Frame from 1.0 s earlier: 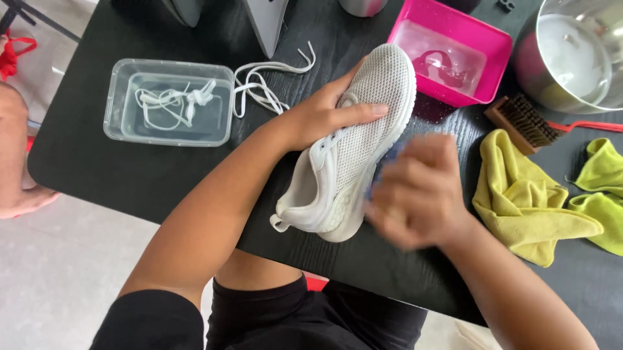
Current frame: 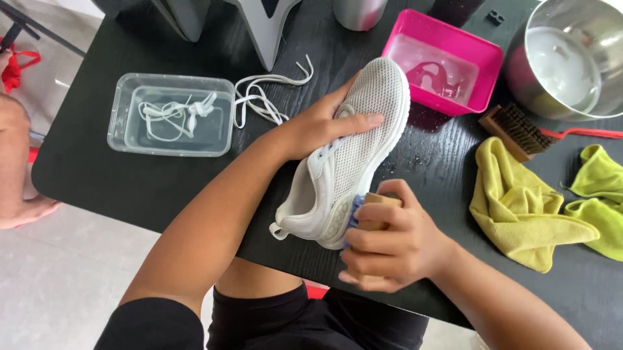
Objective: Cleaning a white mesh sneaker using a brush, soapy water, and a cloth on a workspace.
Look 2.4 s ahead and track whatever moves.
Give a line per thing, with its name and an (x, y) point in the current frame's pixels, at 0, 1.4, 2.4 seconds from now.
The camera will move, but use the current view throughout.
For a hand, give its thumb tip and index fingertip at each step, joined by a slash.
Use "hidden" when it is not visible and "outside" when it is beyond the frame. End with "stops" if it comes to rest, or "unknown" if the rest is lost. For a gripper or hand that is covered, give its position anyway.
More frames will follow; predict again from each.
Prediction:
wooden brush with blue bristles: (370, 226) (384, 185) (386, 191)
right hand: (338, 274)/(350, 253) (363, 213)/(367, 201) (366, 234)/(376, 221)

